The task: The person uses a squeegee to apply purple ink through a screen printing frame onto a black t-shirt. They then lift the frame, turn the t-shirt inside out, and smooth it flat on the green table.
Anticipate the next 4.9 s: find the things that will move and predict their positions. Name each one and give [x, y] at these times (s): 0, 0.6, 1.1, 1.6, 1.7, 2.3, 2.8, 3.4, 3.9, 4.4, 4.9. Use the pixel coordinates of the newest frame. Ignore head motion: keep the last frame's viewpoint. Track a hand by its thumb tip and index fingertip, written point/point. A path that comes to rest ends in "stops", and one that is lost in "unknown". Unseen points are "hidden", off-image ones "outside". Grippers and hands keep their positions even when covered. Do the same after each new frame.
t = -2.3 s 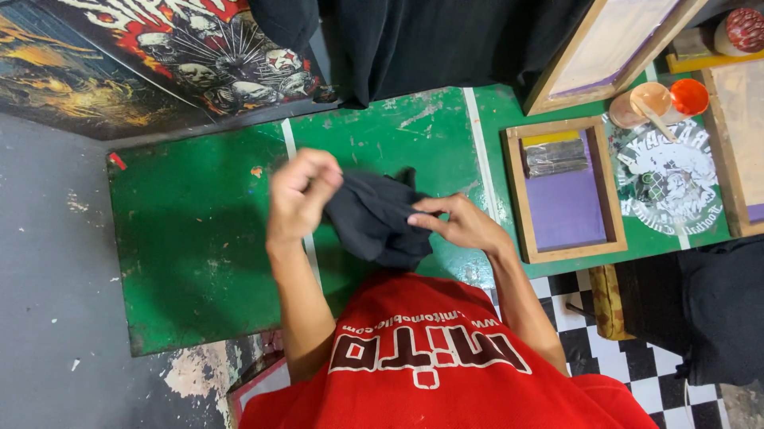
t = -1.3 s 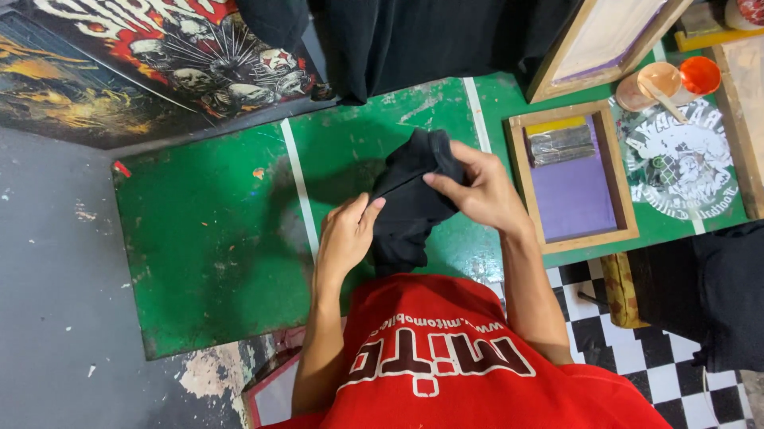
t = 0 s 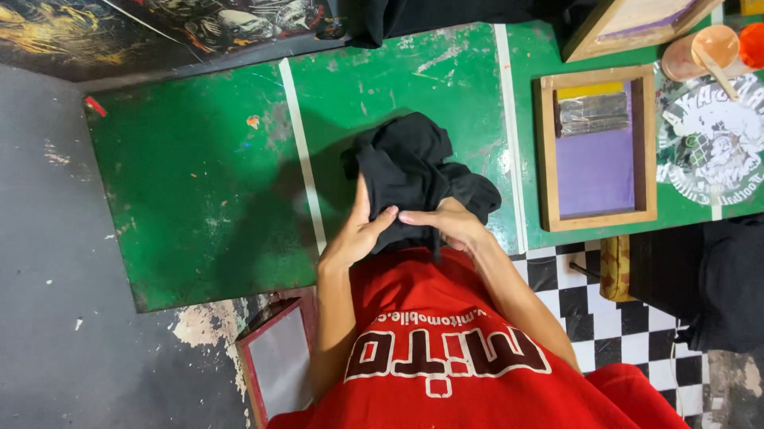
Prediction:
left hand: [395, 210]/[367, 163] [360, 226]/[330, 187] [352, 220]/[372, 196] [341, 185]/[338, 208] [350, 188]/[350, 210] [362, 196]/[370, 216] [327, 216]/[337, 248] [384, 208]/[378, 176] [383, 209]/[386, 200] [398, 198]/[381, 208] [387, 190]/[393, 173]
right hand: [414, 215]/[430, 227] [470, 214]/[510, 182] [467, 230]/[462, 206] [485, 151]/[443, 165] [478, 160]/[432, 185] [405, 189]/[413, 164] [442, 183]/[441, 180] [415, 201]/[405, 198] [434, 198]/[441, 196] [406, 213]/[402, 194] [468, 156]/[480, 141]

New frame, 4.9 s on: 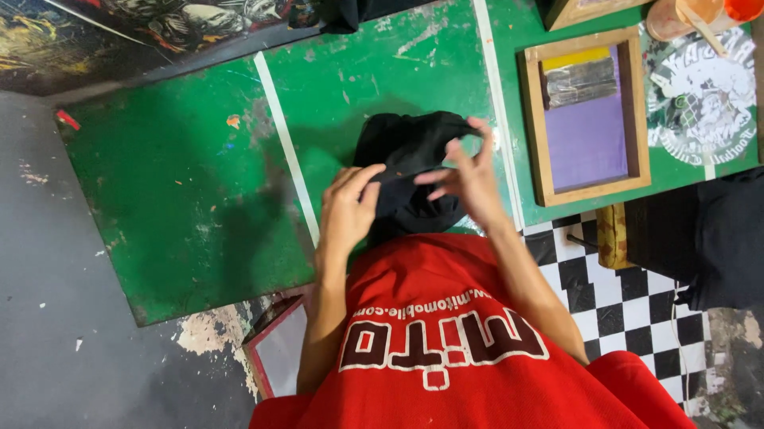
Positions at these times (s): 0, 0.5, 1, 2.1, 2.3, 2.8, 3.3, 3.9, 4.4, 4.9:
black t-shirt: [412, 169] [408, 159] [409, 148] [397, 172] [400, 173] [388, 182] [430, 171] stops
left hand: [375, 184]/[381, 167] [401, 206]/[395, 195] [419, 189]/[414, 182] [399, 205]/[385, 153] [403, 175]/[404, 161] [321, 167]/[333, 141] [367, 152]/[379, 126] [371, 173]/[363, 183] [392, 178]/[372, 182] [400, 182]/[389, 171]
right hand: [457, 144]/[468, 126] [452, 164]/[457, 147] [425, 190]/[424, 180] [430, 167]/[429, 157] [417, 170]/[422, 145] [419, 171]/[418, 166] [405, 173]/[410, 71] [460, 139]/[459, 80] [437, 140]/[445, 132] [421, 167]/[415, 154]

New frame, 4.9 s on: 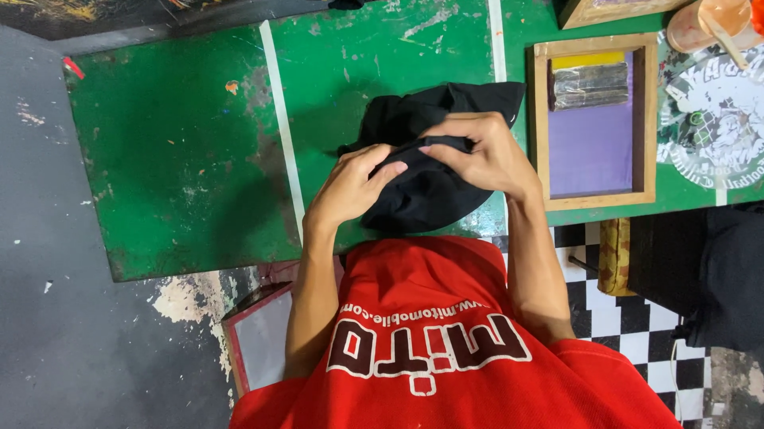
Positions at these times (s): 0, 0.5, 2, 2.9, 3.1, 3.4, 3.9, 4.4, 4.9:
black t-shirt: [434, 155] [437, 151] [436, 151] [430, 168] [430, 169] [431, 171] [423, 177] [427, 163] [427, 162]
left hand: [405, 168]/[395, 156] [378, 142]/[371, 129] [392, 215]/[387, 205] [369, 210]/[368, 203] [339, 229]/[330, 222] [401, 199]/[381, 190] [352, 233]/[333, 228] [376, 214]/[374, 199] [374, 204]/[365, 197]
right hand: [427, 154]/[423, 141] [483, 107]/[491, 114] [421, 200]/[425, 193] [426, 199]/[425, 191] [422, 185]/[418, 181] [420, 176]/[424, 176] [447, 163]/[444, 155] [419, 206]/[420, 193] [413, 208]/[409, 187]

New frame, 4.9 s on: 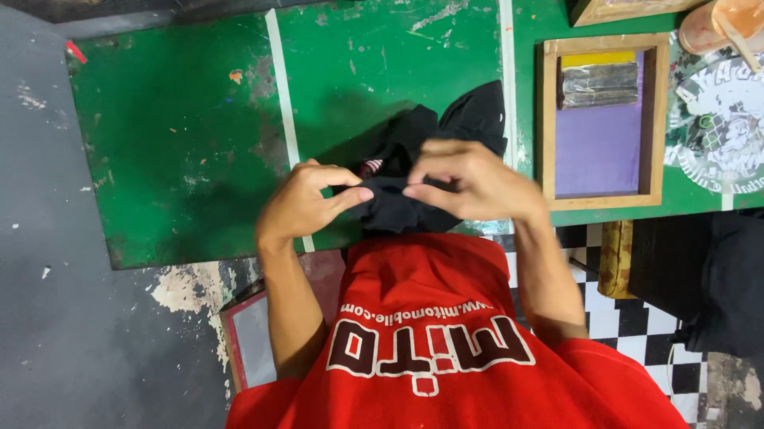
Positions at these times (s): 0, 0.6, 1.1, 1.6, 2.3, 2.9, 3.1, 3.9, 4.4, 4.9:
black t-shirt: [427, 160] [426, 164] [429, 167] [428, 168] [432, 165] [420, 159] [427, 161] [445, 169] [435, 123] [423, 103]
left hand: [372, 200]/[363, 194] [370, 195]/[361, 188] [397, 203]/[391, 191] [396, 196]/[386, 186] [401, 170]/[381, 124] [387, 176]/[367, 149] [401, 175]/[396, 160] [402, 180]/[388, 171] [423, 173]/[409, 171] [404, 188]/[389, 184]
right hand: [412, 206]/[408, 184] [451, 183]/[460, 182] [406, 208]/[390, 160] [415, 198]/[407, 172] [407, 176]/[405, 171] [435, 202]/[430, 158] [438, 210]/[437, 153] [481, 169]/[497, 166] [445, 112]/[454, 105] [449, 109]/[455, 102]

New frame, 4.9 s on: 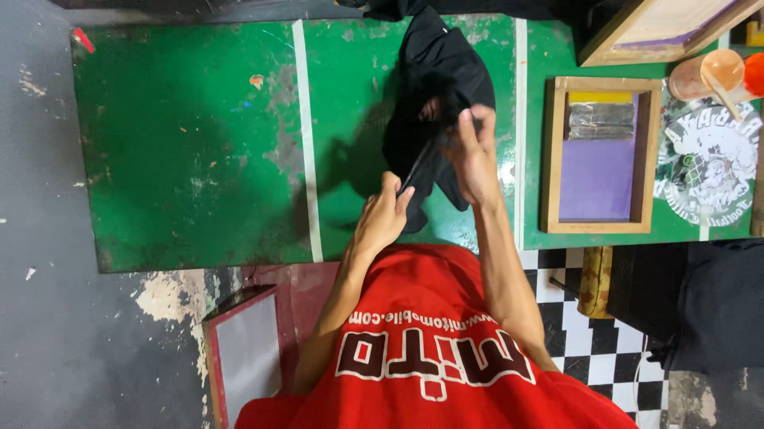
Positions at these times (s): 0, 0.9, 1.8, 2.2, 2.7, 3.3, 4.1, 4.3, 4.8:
black t-shirt: [438, 110] [440, 136] [439, 129] [437, 140] [434, 137] [432, 129] [443, 196] [426, 179] [427, 176]
left hand: [410, 190]/[396, 185] [400, 223]/[387, 220] [395, 188]/[371, 198] [367, 177]/[347, 193] [340, 181]/[339, 178] [359, 194]/[361, 174] [357, 191]/[362, 178] [373, 175]/[383, 177] [384, 183]/[395, 163]
right hand: [464, 117]/[468, 112] [497, 166]/[481, 173] [401, 181]/[426, 198] [436, 168]/[435, 159] [457, 194]/[461, 186] [454, 189]/[449, 166] [534, 159]/[501, 173] [469, 180]/[454, 189] [412, 183]/[415, 171]

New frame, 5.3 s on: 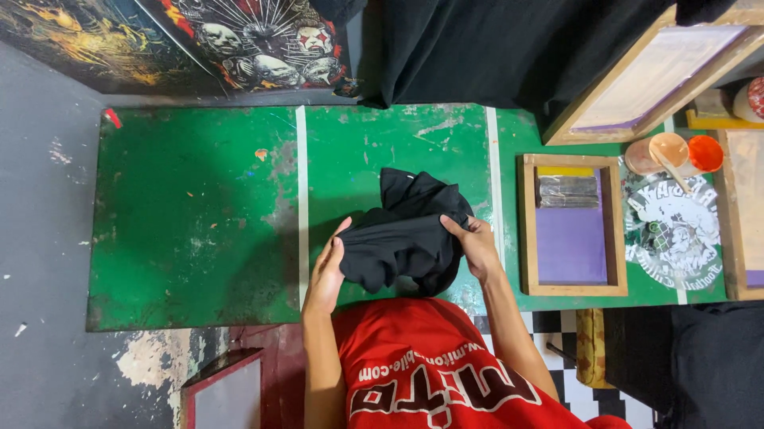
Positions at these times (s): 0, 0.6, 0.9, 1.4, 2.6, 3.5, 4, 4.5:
black t-shirt: [408, 234] [420, 227] [419, 223] [421, 220] [420, 217] [424, 214] [416, 223] [420, 217]
left hand: [336, 238]/[349, 218] [405, 251]/[407, 229] [393, 234]/[392, 229] [389, 232]/[386, 228] [399, 229]/[389, 214] [399, 239]/[389, 229] [374, 238]/[369, 233] [406, 263]/[408, 257]
right hand: [444, 220]/[441, 223] [414, 250]/[409, 250] [425, 228]/[421, 220] [414, 237]/[417, 224] [407, 225]/[407, 219] [409, 237]/[405, 225] [465, 197]/[468, 192] [403, 273]/[404, 245]

